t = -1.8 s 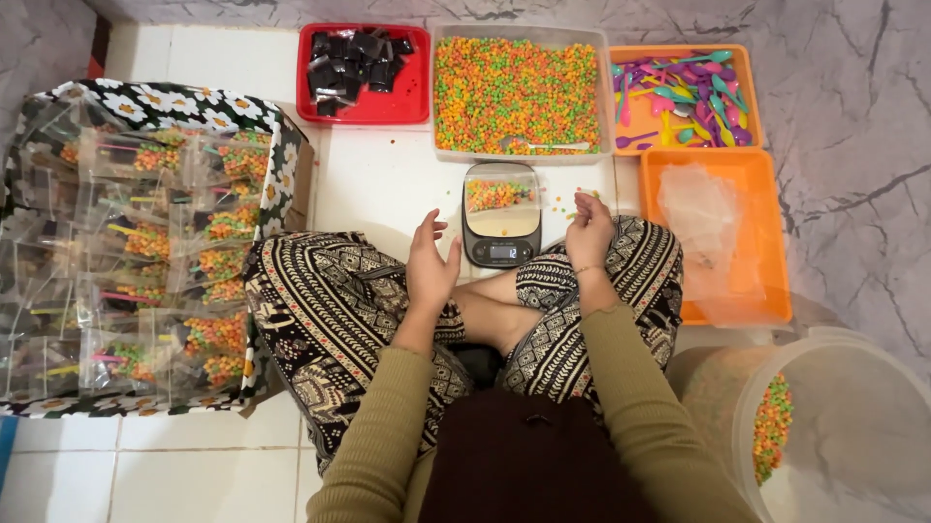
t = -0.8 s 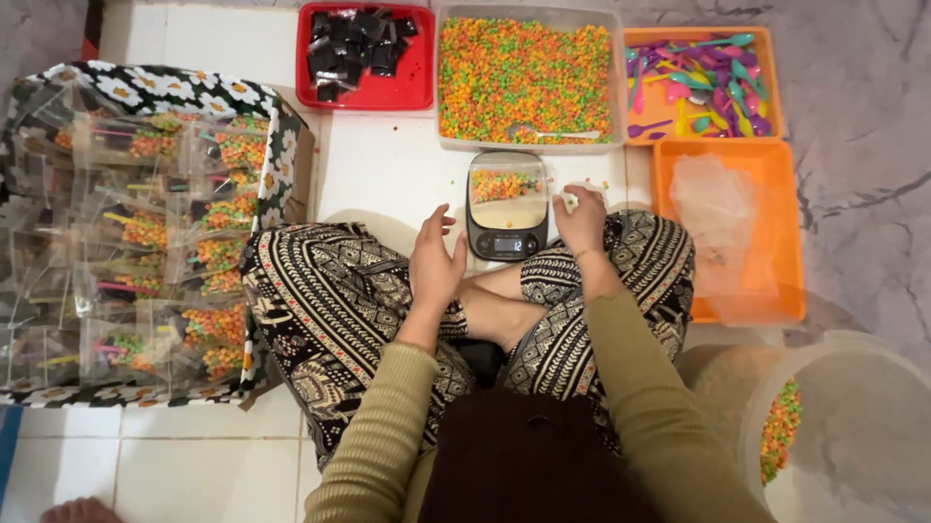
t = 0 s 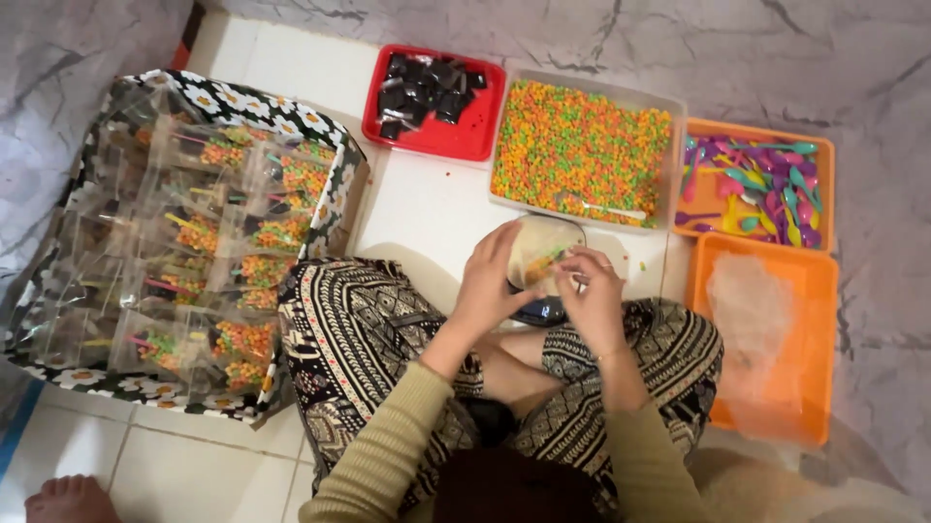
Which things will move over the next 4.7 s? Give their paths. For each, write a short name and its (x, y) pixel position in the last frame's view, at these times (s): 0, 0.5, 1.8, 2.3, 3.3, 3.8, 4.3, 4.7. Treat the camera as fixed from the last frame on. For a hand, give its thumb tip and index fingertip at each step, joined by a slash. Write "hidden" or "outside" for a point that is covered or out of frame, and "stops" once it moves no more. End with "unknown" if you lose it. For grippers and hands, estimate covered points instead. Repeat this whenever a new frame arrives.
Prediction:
clear bag of colorful cereal: (541, 263) (460, 177) (480, 238) (535, 314) (568, 450) (579, 471) (572, 477) (575, 489)
small dark sauce sachet: hidden hidden (492, 224) (539, 309) (590, 451) (598, 472) (590, 481) (592, 491)
left hand: (543, 298)/(522, 224) (485, 197)/(450, 143) (509, 262)/(463, 200) (550, 334)/(531, 266) (579, 481)/(589, 417) (600, 484)/(601, 432) (591, 463)/(585, 431) (589, 472)/(589, 444)
right hand: (555, 271)/(558, 265) (492, 129)/(490, 117) (495, 221)/(507, 196) (552, 323)/(561, 321) (595, 498)/(575, 464) (615, 493)/(612, 494) (609, 487)/(610, 470) (607, 488)/(614, 477)

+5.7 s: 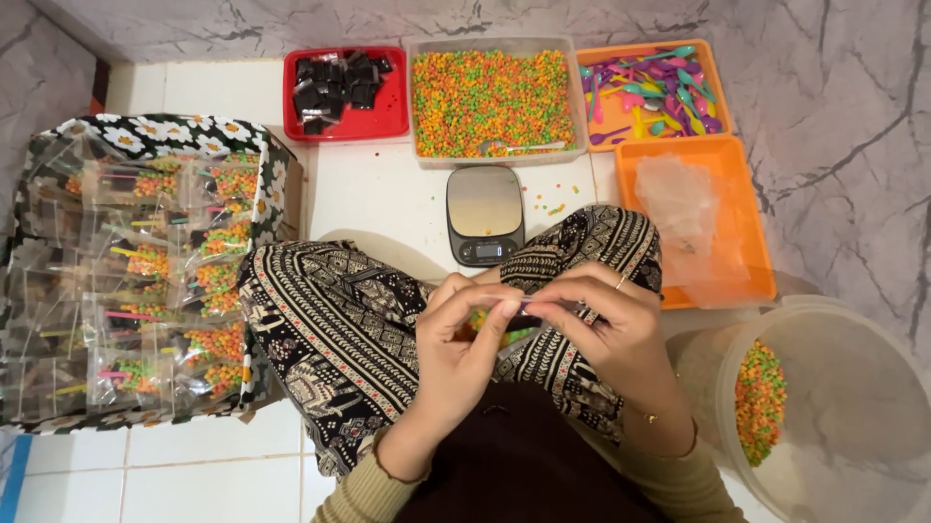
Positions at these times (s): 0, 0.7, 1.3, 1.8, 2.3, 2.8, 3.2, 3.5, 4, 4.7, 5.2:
right hand: (539, 305)/(534, 299) (532, 310)/(530, 305) (545, 308)/(542, 304) (531, 307)/(526, 295) (527, 306)/(526, 304) (528, 304)/(529, 299) (517, 311)/(519, 305) (524, 314)/(525, 296) (522, 309)/(521, 295) (530, 308)/(532, 299) (521, 308)/(523, 302)

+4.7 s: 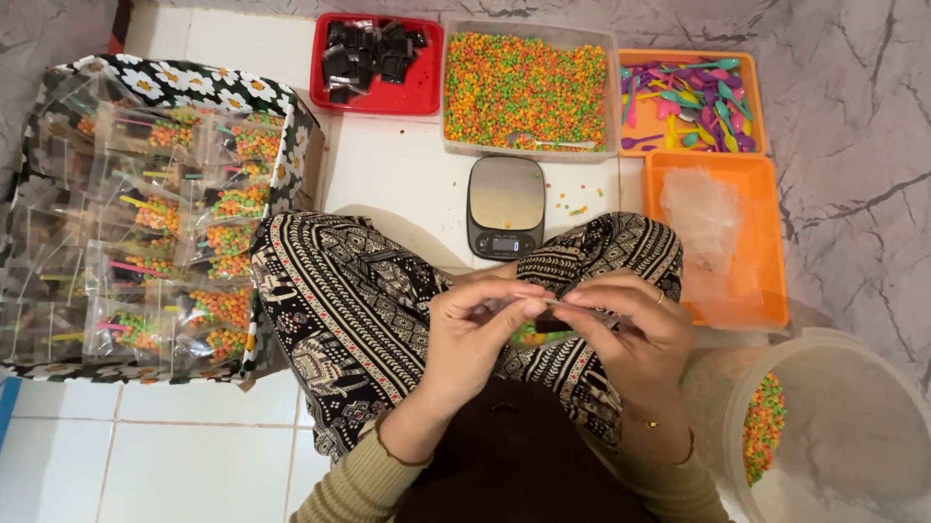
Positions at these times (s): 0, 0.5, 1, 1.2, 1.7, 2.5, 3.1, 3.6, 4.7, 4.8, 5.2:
clear bag of colorful cereal: (535, 325) (532, 320) (529, 322) (527, 326) (516, 346) (517, 321) (171, 357) (192, 380) hidden hidden hidden
small dark sauce sachet: (551, 323) (542, 322) (534, 320) (534, 320) (530, 330) (299, 332) (165, 332) (197, 357) hidden hidden hidden
left hand: (542, 306)/(539, 288) (536, 301)/(542, 290) (524, 292)/(531, 287) (523, 293)/(533, 285) (534, 308)/(540, 298) (524, 305)/(527, 298) (138, 331)/(141, 328) (180, 348)/(171, 349) (382, 214)/(381, 206) (421, 209)/(419, 202) (463, 231)/(460, 226)
right hand: (566, 309)/(570, 301) (556, 308)/(561, 302) (554, 308)/(556, 298) (556, 301)/(553, 296) (554, 312)/(558, 305) (575, 302)/(574, 287) (610, 268)/(606, 250) (581, 279)/(575, 260) (735, 297)/(737, 288) (737, 296)/(740, 289) (727, 257)/(733, 257)

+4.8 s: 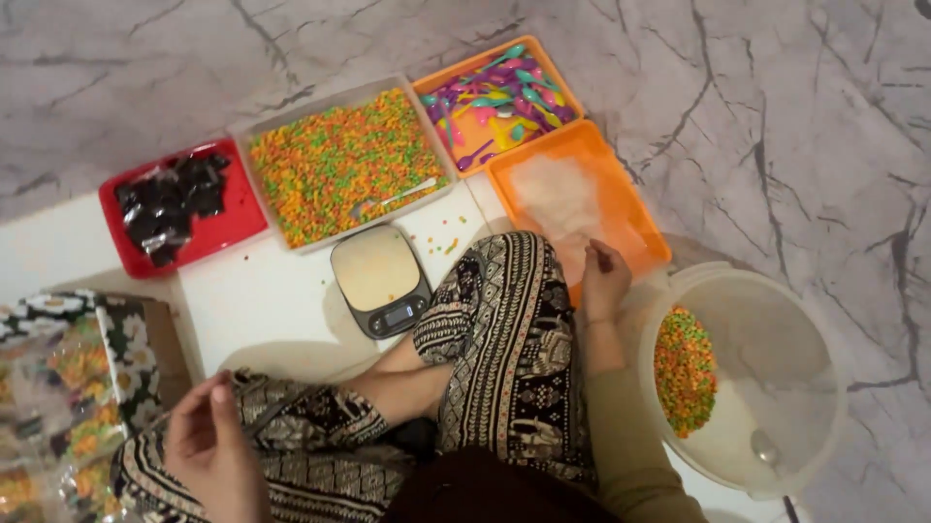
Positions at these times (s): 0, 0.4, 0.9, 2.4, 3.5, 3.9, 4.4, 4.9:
small clear plastic bag: hidden hidden (553, 222) (411, 296) (428, 310) (433, 286) (411, 239) (400, 246)
left hand: (220, 393)/(219, 382) (292, 370)/(290, 363) (404, 321)/(407, 302) (447, 324)/(436, 293) (423, 320)/(420, 291) (445, 309)/(435, 256) (433, 263)/(401, 210) (426, 267)/(380, 221)
right hand: (592, 253)/(592, 244) (580, 208)/(586, 205) (557, 237)/(551, 218) (451, 311)/(445, 302) (445, 302)/(443, 297) (445, 288)/(440, 276) (457, 143)/(450, 129) (467, 138)/(487, 99)

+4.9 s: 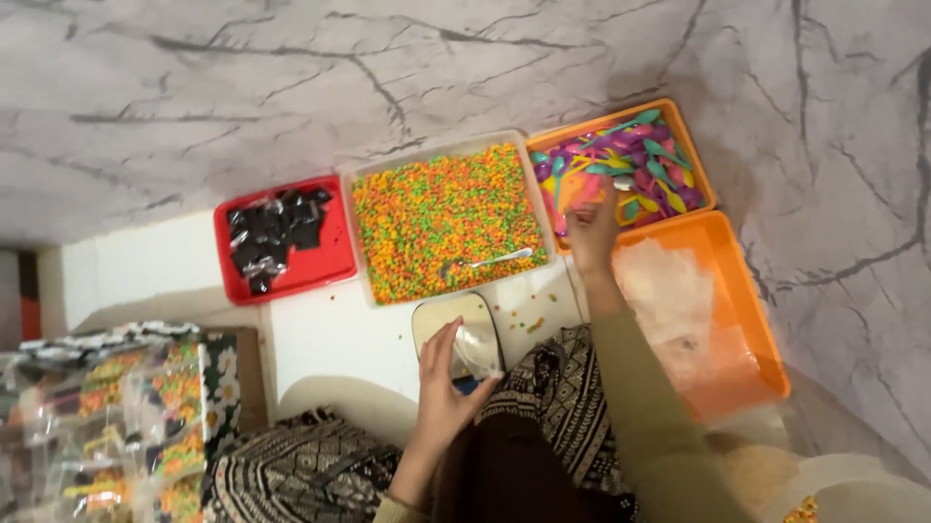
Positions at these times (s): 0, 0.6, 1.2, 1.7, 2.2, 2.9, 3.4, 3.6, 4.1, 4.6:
small clear plastic bag: (476, 350) (470, 401) (480, 421) (428, 395) (346, 338) (332, 323) (363, 292) (372, 271) (388, 238) (357, 256)
small pink plastic spoon: (586, 208) (479, 408) (476, 423) (424, 399) (350, 349) (335, 329) (363, 300) hidden hidden hidden
metal spoon: (487, 263) (487, 263) (487, 263) (487, 263) (487, 262) (426, 208) (455, 241) (458, 217) (394, 217) (447, 261)
left hand: (499, 377)/(460, 320) (497, 424)/(459, 369) (514, 458)/(475, 393) (465, 414)/(411, 358) (381, 350)/(320, 311) (365, 328)/(313, 300) (380, 310)/(350, 276) (390, 293)/(356, 253) (404, 254)/(375, 229) (380, 274)/(343, 237)
right hand: (570, 214)/(602, 178) (485, 395)/(493, 388) (489, 421)/(503, 413) (507, 293)/(509, 278) (516, 255)/(520, 252) (441, 201)/(436, 202) (481, 218)/(477, 225) (492, 190)/(486, 197) (415, 214)/(405, 209) (455, 246)/(454, 257)

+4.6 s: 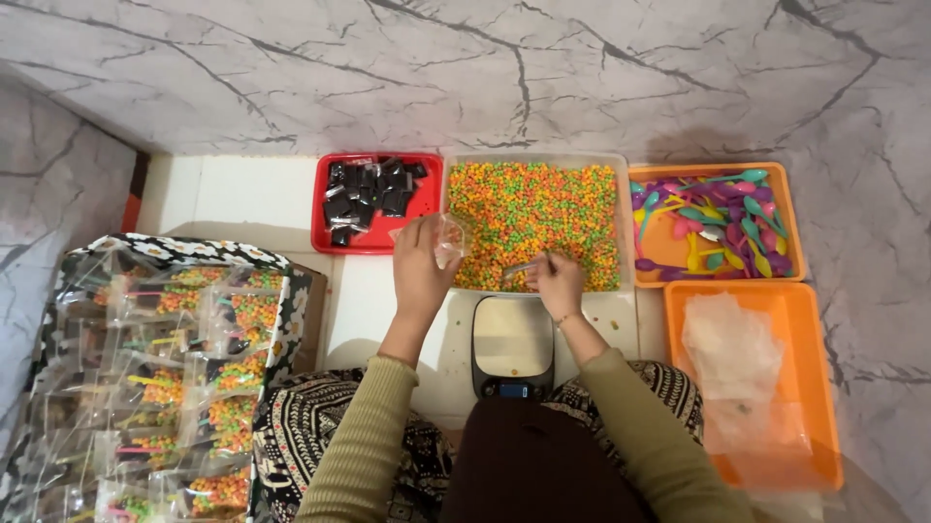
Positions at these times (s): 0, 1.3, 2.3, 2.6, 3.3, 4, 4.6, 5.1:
small clear plastic bag: (447, 240) (458, 241) (480, 237) (459, 235) (457, 243) (456, 266) (404, 299) (483, 331)
metal spoon: (521, 267) (539, 237) (515, 225) (565, 237) (540, 232) (562, 278) (531, 281) (531, 281)
left hand: (461, 263)/(441, 218) (464, 252)/(453, 230) (495, 255)/(468, 216) (475, 240)/(460, 222) (471, 264)/(451, 227) (469, 279)/(453, 258) (435, 317)/(389, 276) (498, 357)/(474, 307)
right hand: (533, 256)/(527, 265) (558, 232)/(548, 236) (535, 221)/(527, 218) (589, 231)/(576, 240) (597, 224)/(581, 230) (598, 281)/(587, 284) (592, 295)/(592, 289) (519, 358)/(524, 327)

